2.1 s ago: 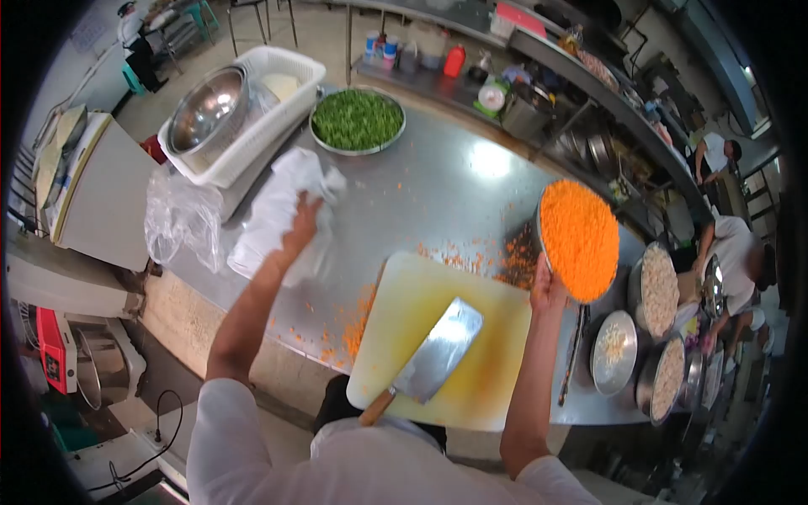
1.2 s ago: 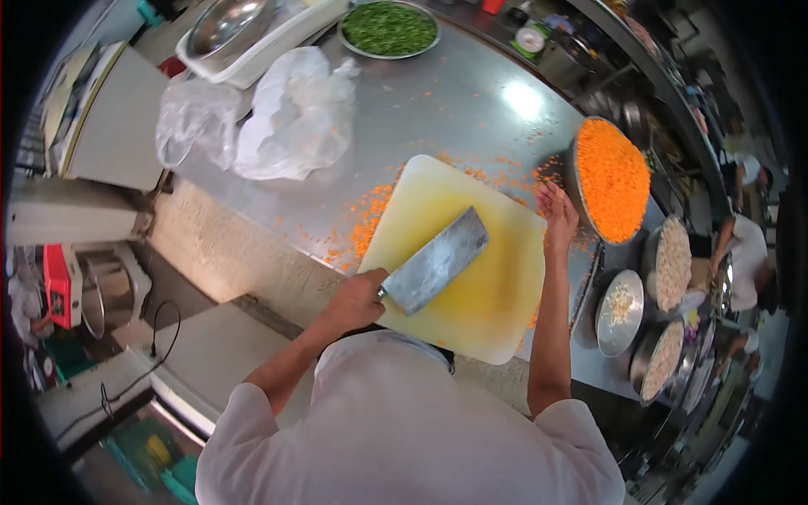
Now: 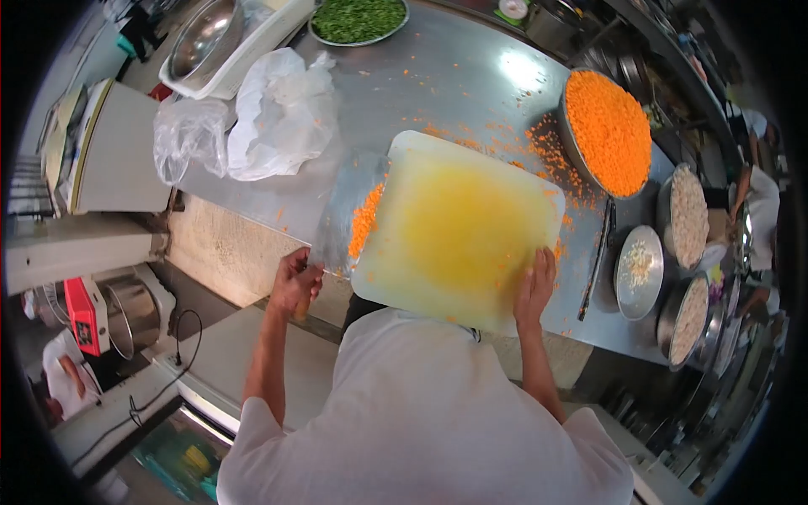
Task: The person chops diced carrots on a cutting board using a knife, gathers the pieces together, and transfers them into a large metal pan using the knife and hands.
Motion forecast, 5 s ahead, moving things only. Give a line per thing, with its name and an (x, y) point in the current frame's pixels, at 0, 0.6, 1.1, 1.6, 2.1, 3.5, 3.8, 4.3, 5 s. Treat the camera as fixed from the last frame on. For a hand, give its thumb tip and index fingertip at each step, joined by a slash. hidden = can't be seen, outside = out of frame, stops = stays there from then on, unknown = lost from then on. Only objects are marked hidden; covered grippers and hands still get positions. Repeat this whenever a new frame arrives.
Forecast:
cleaver with wooden handle: (341, 215) (400, 83) (471, 90) (484, 148) (447, 106) (461, 210) (435, 149) (440, 199) (442, 216)
small pile of diced carrots: (365, 220) (459, 252) (459, 252) (459, 252) (459, 252) (459, 252) (457, 255) (459, 263) (459, 263)
left hand: (326, 261)/(323, 264) (356, 105)/(354, 99) (428, 78)/(434, 72) (449, 107)/(459, 108) (411, 98)/(418, 96) (400, 207)/(417, 206) (388, 182)/(400, 175) (391, 235)/(401, 228) (453, 282)/(425, 259)
right hand: (527, 265)/(538, 244) (550, 167)/(562, 162) (555, 166)/(556, 168) (550, 193)/(548, 188) (519, 174)/(517, 166) (490, 290)/(523, 286) (467, 268)/(498, 251) (560, 290)/(570, 279) (560, 240)/(561, 221)

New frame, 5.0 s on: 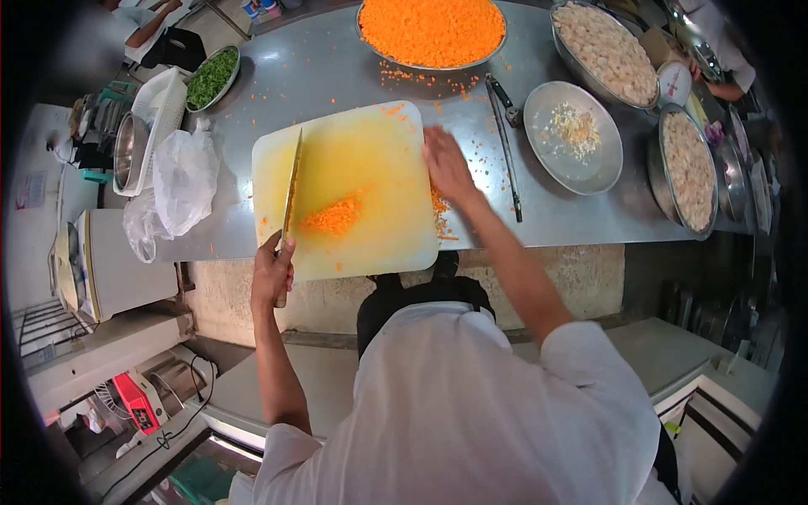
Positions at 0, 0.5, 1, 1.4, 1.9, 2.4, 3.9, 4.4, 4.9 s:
cleaver with wooden handle: (293, 187) (485, 206) (451, 173) (395, 179) (338, 199) (323, 234) (351, 187) (284, 197) (274, 197)
small pile of diced carrots: (332, 217) (332, 217) (332, 217) (332, 217) (332, 217) (324, 197) (313, 216) (295, 218) (300, 227)
left hand: (297, 233)/(288, 227) (465, 289)/(460, 244) (486, 241)/(454, 209) (426, 259)/(396, 220) (343, 270)/(344, 243) (284, 289)/(300, 259) (292, 212)/(309, 189) (291, 254)/(280, 236) (283, 254)/(278, 251)
right hand: (423, 146)/(424, 129) (489, 193)/(496, 172) (448, 171)/(450, 147) (423, 161)/(416, 161) (485, 175)/(475, 177) (485, 190)/(478, 185) (375, 227)/(371, 208) (320, 220)/(315, 203) (321, 202)/(314, 193)

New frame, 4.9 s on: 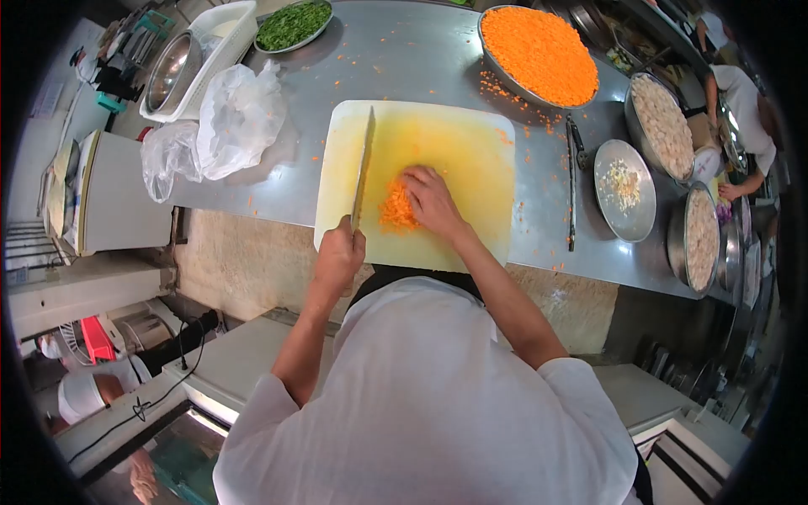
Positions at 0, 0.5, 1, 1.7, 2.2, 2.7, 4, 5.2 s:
cleaver with wooden handle: (364, 167) (410, 169) (439, 169) (431, 176) (393, 158) (373, 159) (462, 179) (439, 196)
small pile of diced carrots: (399, 206) (414, 209) (414, 209) (414, 209) (414, 209) (414, 209) (435, 204) (421, 193)
left hand: (358, 229)/(351, 224) (391, 232)/(385, 234) (416, 231)/(409, 229) (409, 231)/(403, 229) (375, 220)/(370, 218) (360, 219)/(356, 217) (428, 234)/(424, 227) (381, 217)/(376, 214)
right hand: (412, 186)/(406, 176) (434, 210)/(431, 204) (443, 215)/(437, 210) (460, 225)/(457, 215) (446, 214)/(444, 207) (430, 212)/(421, 203) (467, 213)/(463, 209) (509, 197)/(512, 197)

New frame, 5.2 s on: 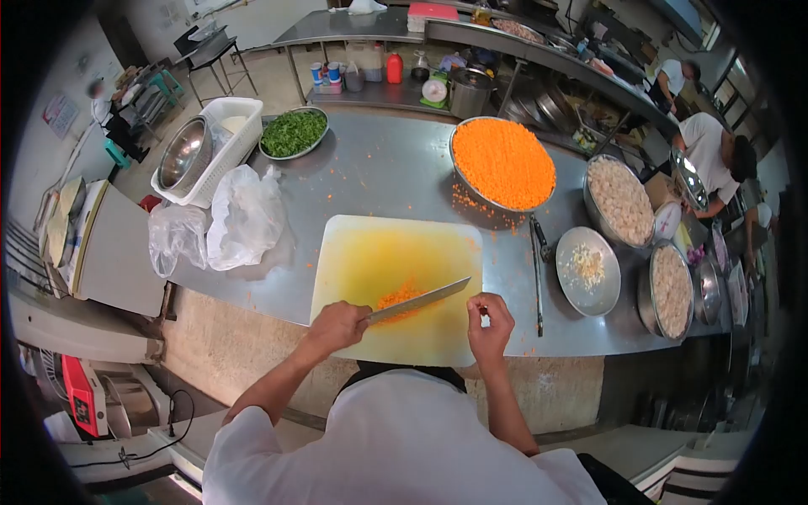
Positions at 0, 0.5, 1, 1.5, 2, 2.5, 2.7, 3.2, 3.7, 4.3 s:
cleaver with wooden handle: (417, 302) (394, 285) (345, 244) (345, 278) (396, 284) (387, 271) (382, 270) (369, 268) (359, 272) (319, 262)
small pile of diced carrots: (400, 300) (398, 311) (398, 311) (398, 311) (398, 311) (398, 311) (398, 311) (398, 311) (398, 311) (385, 310)
left hand: (368, 320)/(363, 318) (357, 316)/(353, 315) (320, 285)/(317, 288) (334, 320)/(329, 327) (378, 330)/(372, 340) (376, 317)/(370, 326) (370, 315)/(365, 326) (361, 314)/(357, 324) (350, 314)/(345, 323) (319, 303)/(317, 309)
right hand: (473, 299)/(475, 299) (460, 303)/(462, 303) (420, 300)/(439, 279) (426, 273)/(427, 259) (433, 300)/(429, 290) (446, 312)/(438, 299) (443, 310)/(436, 299) (437, 306)/(434, 299) (438, 304)/(434, 298) (408, 315)/(406, 301)

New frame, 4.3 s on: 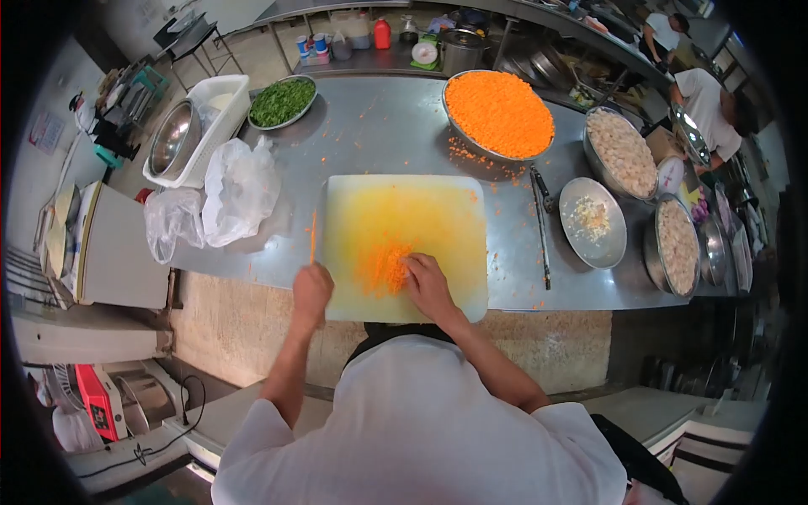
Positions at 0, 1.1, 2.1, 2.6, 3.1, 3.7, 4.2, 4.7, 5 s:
cleaver with wooden handle: (316, 225) (419, 244) (393, 242) (382, 232) (354, 195) (350, 232) (342, 238) (402, 240) (392, 238)
small pile of diced carrots: (386, 266) (398, 261) (398, 261) (398, 261) (376, 260) (371, 274) (375, 271) (391, 272) (391, 272)
left hand: (319, 266)/(317, 273) (387, 288)/(380, 293) (358, 278)/(350, 276) (350, 272)/(342, 274) (333, 236)/(327, 241) (348, 280)/(342, 287) (341, 289)/(336, 300) (381, 288)/(374, 298) (373, 287)/(365, 297)
right hand: (411, 270)/(407, 256) (454, 257)/(450, 247) (462, 251)/(460, 245) (448, 251)/(444, 243) (391, 265)/(398, 239) (384, 262)/(388, 242) (395, 269)/(397, 248) (440, 258)/(435, 241) (451, 260)/(446, 244)

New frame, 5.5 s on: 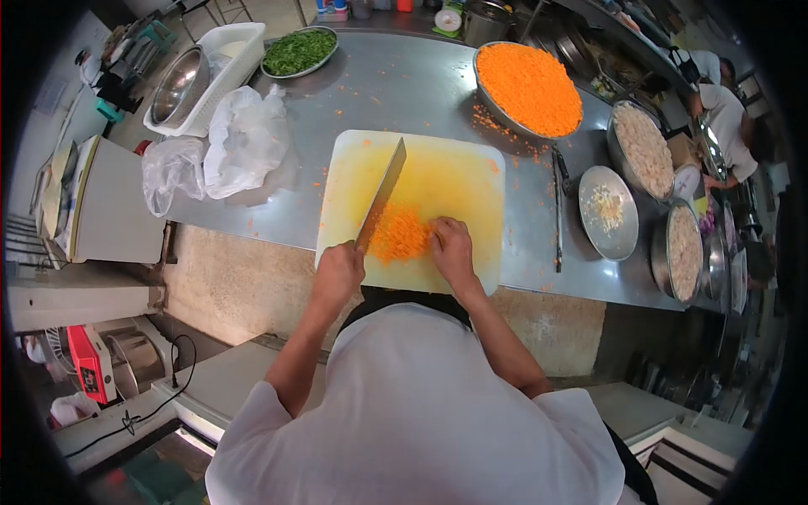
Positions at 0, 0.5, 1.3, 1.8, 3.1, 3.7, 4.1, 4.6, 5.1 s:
cleaver with wooden handle: (381, 196) (358, 188) (444, 207) (453, 208) (396, 196) (385, 194) (378, 189) (362, 170) (312, 219)
left hand: (361, 246)/(355, 254) (349, 247)/(348, 250) (417, 257)/(412, 260) (422, 263)/(418, 267) (362, 235)/(354, 241) (350, 232)/(343, 238) (351, 239)/(348, 244) (346, 216)/(342, 222) (315, 256)/(316, 269)
right hand: (436, 231)/(433, 220) (440, 231)/(438, 228) (461, 230)/(461, 228) (473, 222)/(474, 222) (499, 212)/(501, 212) (485, 214)/(488, 215) (462, 212)/(464, 207) (397, 223)/(401, 204) (438, 218)/(446, 196)

